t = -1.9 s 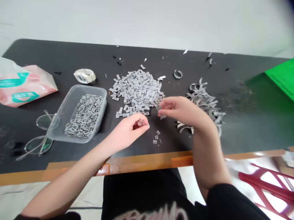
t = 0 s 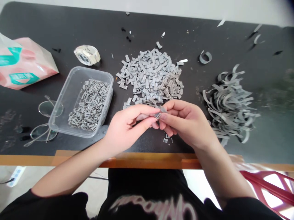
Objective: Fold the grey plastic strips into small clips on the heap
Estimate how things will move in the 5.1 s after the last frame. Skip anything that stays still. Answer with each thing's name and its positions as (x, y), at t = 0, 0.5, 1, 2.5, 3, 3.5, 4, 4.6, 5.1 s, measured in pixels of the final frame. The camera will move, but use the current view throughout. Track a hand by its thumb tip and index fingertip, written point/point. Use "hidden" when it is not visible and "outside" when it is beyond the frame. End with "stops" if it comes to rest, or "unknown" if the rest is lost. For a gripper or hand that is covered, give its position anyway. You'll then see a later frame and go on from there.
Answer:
grey plastic strip: (159, 114) (158, 117) (157, 117) (154, 121) (155, 120) (154, 121) (154, 118) (153, 115) (156, 115)
small grey buckle: (157, 116) (156, 117) (155, 116) (158, 122) (159, 122) (159, 121) (157, 118) (153, 114) (156, 115)
left hand: (156, 120)/(161, 114) (154, 120)/(156, 117) (157, 120)/(155, 116) (159, 125)/(160, 122) (157, 125)/(159, 121) (158, 124)/(158, 121) (156, 122)/(159, 120) (154, 119)/(156, 116) (154, 119)/(153, 123)
right hand: (155, 117)/(161, 119) (159, 111)/(165, 113) (173, 96)/(165, 99) (158, 131)/(164, 121) (158, 126)/(163, 125) (157, 123)/(163, 123) (160, 118)/(162, 116) (160, 122)/(159, 111) (155, 125)/(162, 117)

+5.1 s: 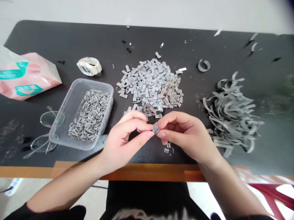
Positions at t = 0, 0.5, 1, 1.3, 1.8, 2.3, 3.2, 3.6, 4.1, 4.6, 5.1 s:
grey plastic strip: (155, 128) (155, 127) (150, 124) (148, 123) (152, 126) (152, 128) (153, 124) (149, 125) (150, 127) (152, 128) (154, 126)
small grey buckle: (155, 128) (155, 127) (150, 124) (146, 124) (151, 127) (152, 128) (153, 124) hidden hidden hidden (154, 126)
left hand: (153, 132)/(152, 136) (154, 129)/(156, 130) (148, 125)/(149, 132) (144, 122)/(146, 130) (147, 125)/(150, 134) (149, 129)/(160, 124) (157, 123)/(156, 123) (147, 125)/(149, 130) (150, 125)/(149, 134) (152, 127)/(153, 133) (153, 130)/(155, 132)
right hand: (154, 138)/(161, 131) (150, 136)/(155, 124) (148, 131)/(153, 130) (149, 131)/(153, 132) (150, 131)/(154, 131) (152, 124)/(156, 129) (154, 123)/(156, 127) (152, 125)/(152, 125) (152, 128)/(153, 128) (149, 131)/(154, 130) (152, 130)/(155, 128)

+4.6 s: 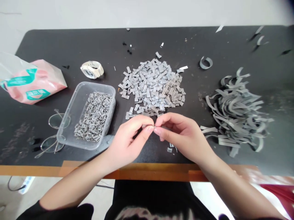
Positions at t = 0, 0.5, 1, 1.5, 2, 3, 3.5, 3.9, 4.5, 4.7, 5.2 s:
grey plastic strip: (154, 127) (155, 126) (153, 124) (150, 121) (155, 127) (155, 128) (156, 127) (154, 127) (154, 129) (155, 128) (159, 129)
left hand: (153, 126)/(155, 132) (155, 129)/(156, 131) (153, 122)/(153, 129) (151, 120)/(148, 130) (152, 128)/(154, 132) (153, 131)/(155, 133) (153, 131)/(156, 133) (151, 130)/(154, 132) (152, 131)/(153, 134) (153, 131)/(156, 133) (152, 131)/(154, 130)
right hand: (151, 130)/(156, 129) (154, 130)/(157, 127) (153, 128)/(156, 122) (153, 129)/(147, 132) (155, 130)/(160, 132) (152, 135)/(159, 132) (157, 128)/(159, 128) (154, 128)/(151, 126) (154, 128)/(154, 129) (154, 126)/(156, 129) (157, 124)/(158, 132)

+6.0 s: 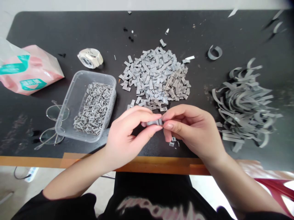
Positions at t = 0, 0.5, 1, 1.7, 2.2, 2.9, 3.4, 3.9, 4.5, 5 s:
grey plastic strip: (155, 123) (156, 126) (159, 122) (158, 117) (159, 121) (155, 123) (161, 132) (161, 130) (158, 132) (161, 133)
small grey buckle: (159, 122) (159, 126) (159, 122) (159, 118) (159, 121) (155, 123) (161, 132) (161, 130) (158, 132) (161, 133)
left hand: (158, 125)/(162, 122) (162, 133)/(161, 130) (159, 122)/(159, 122) (157, 118)/(156, 126) (155, 122)/(157, 129) (159, 123)/(156, 129) (164, 134)/(168, 137) (164, 135)/(165, 135) (164, 138)/(160, 139) (164, 136)/(161, 139)
right hand: (160, 127)/(165, 123) (164, 122)/(164, 124) (158, 125)/(158, 120) (162, 116)/(163, 121) (158, 128)/(162, 119) (160, 124)/(159, 124) (166, 125)/(167, 124) (163, 134)/(162, 132) (162, 135)/(161, 134) (163, 131)/(169, 139)

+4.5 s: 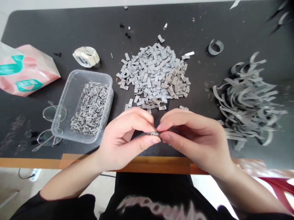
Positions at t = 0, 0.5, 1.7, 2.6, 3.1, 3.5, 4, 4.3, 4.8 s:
grey plastic strip: (154, 133) (159, 134) (157, 124) (156, 123) (155, 127) hidden hidden hidden hidden
small grey buckle: (155, 133) (159, 134) (156, 125) (155, 123) (155, 127) hidden hidden hidden hidden
grey plastic strip: hidden hidden hidden hidden hidden (190, 98) (173, 112) (168, 113) (161, 122)
small grey buckle: (171, 144) (171, 144) (171, 144) (171, 144) (171, 144) (171, 144) (167, 139) (164, 135) (156, 125)
left hand: (161, 139)/(156, 141) (162, 136)/(159, 140) (159, 128)/(149, 136) (157, 125)/(152, 133) (158, 128)/(148, 136) (169, 143)/(169, 134) (169, 132)/(167, 133) (159, 113)/(153, 117) (155, 129)/(161, 125)
right hand: (158, 136)/(157, 136) (161, 132)/(167, 140) (157, 126)/(155, 129) (157, 127)/(157, 128) (156, 131)/(162, 133) (179, 98)/(177, 78) (173, 110)/(168, 108) (171, 119)/(163, 103) (158, 130)/(164, 129)

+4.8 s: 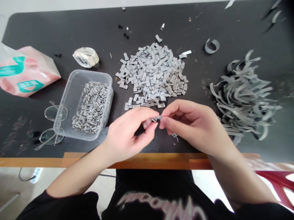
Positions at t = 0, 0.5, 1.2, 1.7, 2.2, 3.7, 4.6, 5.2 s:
grey plastic strip: (159, 117) (157, 119) (159, 124) (156, 119) (152, 120) (155, 125) (160, 124) (151, 120)
small grey buckle: (154, 120) (156, 119) (160, 124) (157, 119) (157, 119) (161, 125) (158, 123) (147, 115)
left hand: (154, 124)/(160, 120) (155, 123)/(160, 117) (157, 125)/(164, 123) (156, 122)/(160, 120) (157, 123)/(158, 120) (161, 129)/(162, 127) (161, 126)/(166, 124) (151, 112)/(153, 116)
right hand: (157, 125)/(162, 124) (155, 127)/(161, 125) (157, 132)/(163, 128) (159, 119)/(162, 115) (160, 116)/(163, 116) (158, 130)/(168, 130) (151, 126)/(149, 128) (154, 134)/(162, 143)

